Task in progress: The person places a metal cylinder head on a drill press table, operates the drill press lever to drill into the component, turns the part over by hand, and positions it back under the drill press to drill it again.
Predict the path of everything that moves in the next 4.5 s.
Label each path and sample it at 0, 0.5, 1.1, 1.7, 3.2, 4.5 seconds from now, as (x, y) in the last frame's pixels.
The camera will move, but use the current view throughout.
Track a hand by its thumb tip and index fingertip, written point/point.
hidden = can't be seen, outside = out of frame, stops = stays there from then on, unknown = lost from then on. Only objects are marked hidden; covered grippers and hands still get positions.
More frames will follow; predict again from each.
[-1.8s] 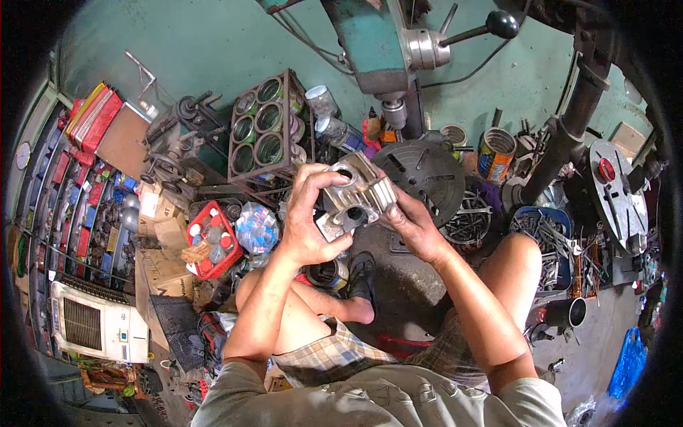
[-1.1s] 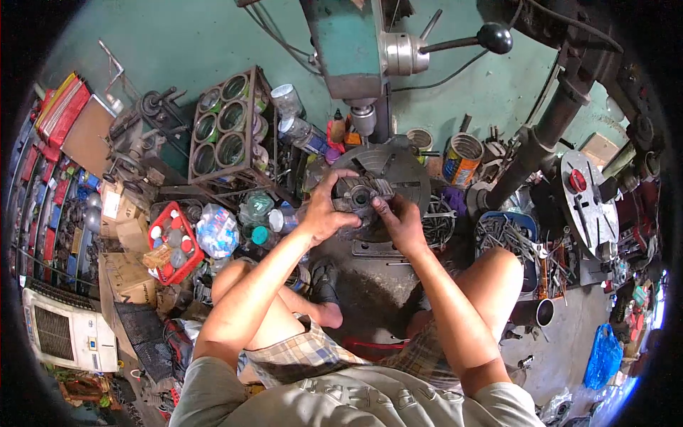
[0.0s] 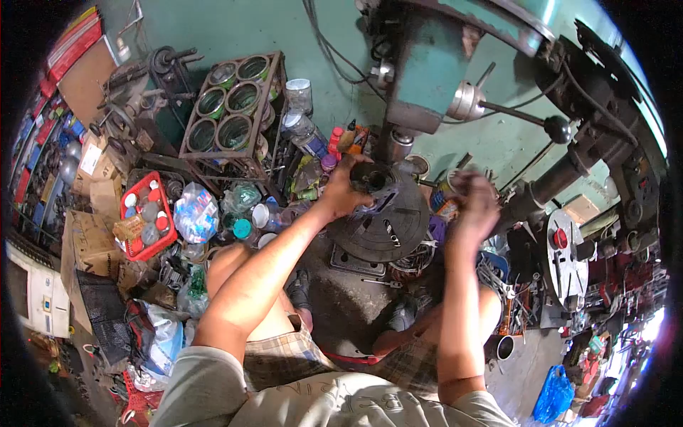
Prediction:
drill press feed lever with black ball knob: (518, 114) (509, 111) (493, 139) (488, 144) (484, 168) (481, 171)
right hand: (478, 180)/(470, 171) (534, 107)/(534, 120) (495, 157)/(488, 166) (486, 167)/(479, 179) (474, 165)/(469, 185) (472, 164)/(469, 186)

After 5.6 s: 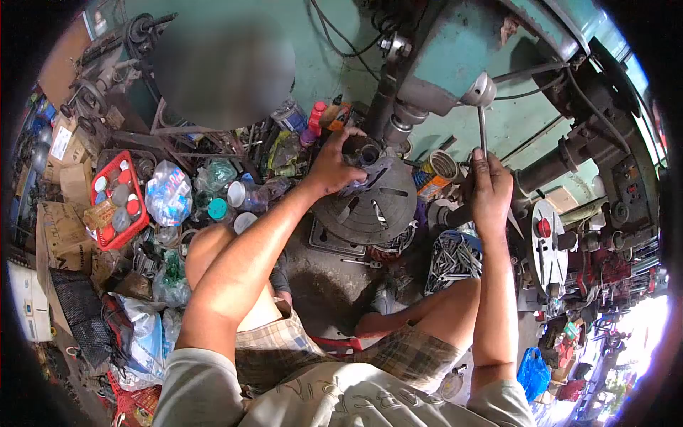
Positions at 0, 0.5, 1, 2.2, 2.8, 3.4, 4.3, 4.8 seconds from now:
finned metal cylinder head: (365, 160) (364, 160) (365, 161) (366, 161) (365, 160) (365, 160) (355, 199) (355, 228)
drill press feed lever with black ball knob: (482, 133) (482, 134) (481, 135) (479, 133) (473, 156) (472, 157) hidden hidden
left hand: (362, 175)/(362, 137) (363, 175)/(362, 137) (362, 176)/(362, 138) (361, 175)/(361, 137) (362, 175)/(362, 137) (362, 175)/(361, 136) (345, 218)/(358, 179) (334, 252)/(361, 275)
right hand: (476, 152)/(469, 169) (476, 151)/(468, 167) (476, 151)/(468, 170) (472, 152)/(464, 165) (470, 151)/(465, 167) (469, 150)/(465, 166) (529, 183)/(508, 171) (405, 164)/(365, 158)

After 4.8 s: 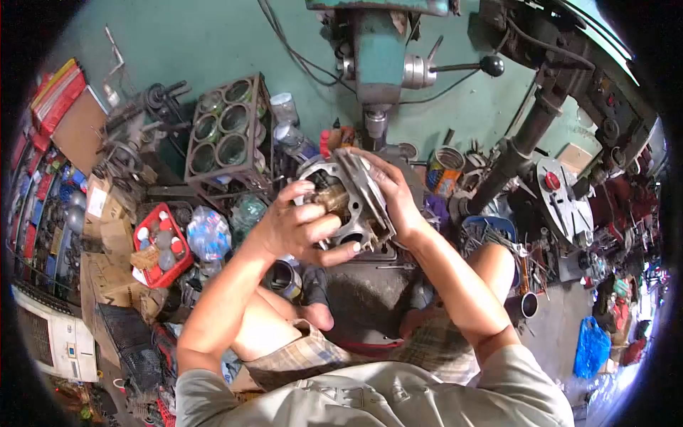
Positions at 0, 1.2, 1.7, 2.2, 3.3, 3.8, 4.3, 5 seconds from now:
finned metal cylinder head: (346, 203) (310, 188) (316, 187) (319, 186) (365, 167) stops
drill press feed lever with black ball knob: hidden hidden hidden hidden (444, 67) (444, 86) (443, 97) (443, 103)
left hand: (338, 229)/(356, 236) (315, 219)/(301, 174) (329, 217)/(314, 170) (324, 215)/(313, 171) (368, 179)/(357, 148) (368, 174)/(357, 145) (364, 177)/(354, 146) (363, 176)/(353, 146)
right hand: (367, 144)/(344, 152) (332, 153)/(300, 170) (338, 157)/(306, 175) (346, 162)/(315, 181) (447, 53)/(472, 75) (462, 96)/(468, 102) (458, 119)/(459, 120) (447, 126)/(452, 136)

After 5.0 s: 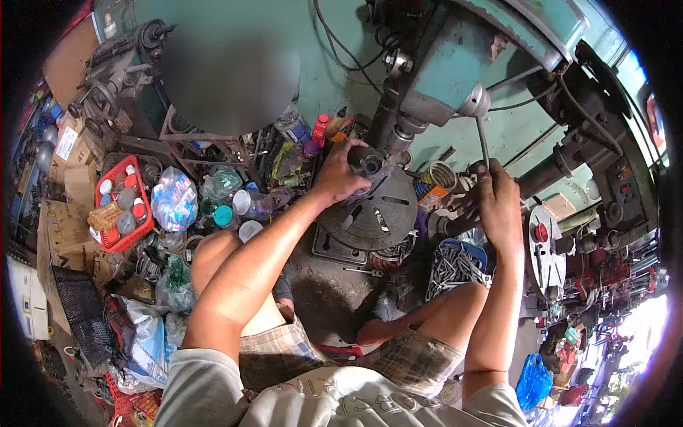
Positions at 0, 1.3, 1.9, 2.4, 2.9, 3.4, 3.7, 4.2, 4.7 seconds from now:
right hand: (482, 167)/(480, 177) (458, 147)/(461, 173) stops

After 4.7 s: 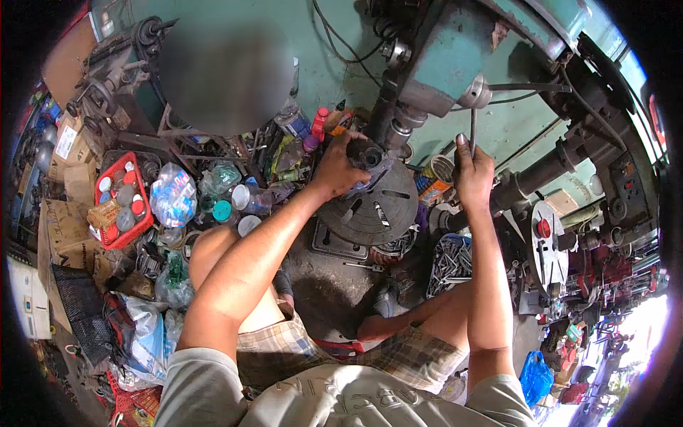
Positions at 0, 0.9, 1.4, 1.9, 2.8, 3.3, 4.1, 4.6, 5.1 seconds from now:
drill press feed lever with black ball knob: (473, 131) (473, 130) (472, 130) (472, 130) (471, 130) (470, 129) (486, 127) (511, 115) (486, 132)
right hand: (458, 137)/(463, 163) (458, 137)/(461, 162) (458, 137)/(460, 163) (458, 137)/(461, 161) (457, 135)/(459, 159) (457, 134)/(458, 156) (487, 135)/(486, 152) (531, 93)/(530, 120) (484, 148)/(485, 165)

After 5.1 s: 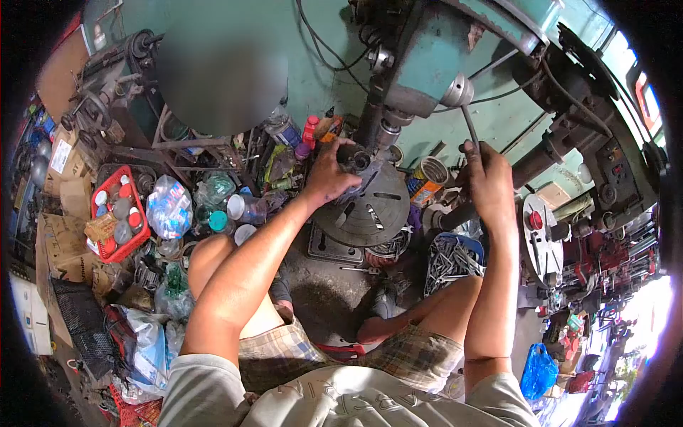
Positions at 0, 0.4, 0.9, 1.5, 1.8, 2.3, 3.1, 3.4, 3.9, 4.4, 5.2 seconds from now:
drill press feed lever with black ball knob: (471, 129) (470, 129) (463, 131) (456, 129) stops
right hand: (470, 145)/(472, 161) (468, 145)/(466, 163) (452, 145)/(451, 167) (443, 134)/(446, 159) (443, 134)/(446, 157) (442, 133)/(446, 157) (442, 133)/(444, 155) (442, 133)/(444, 153) stops

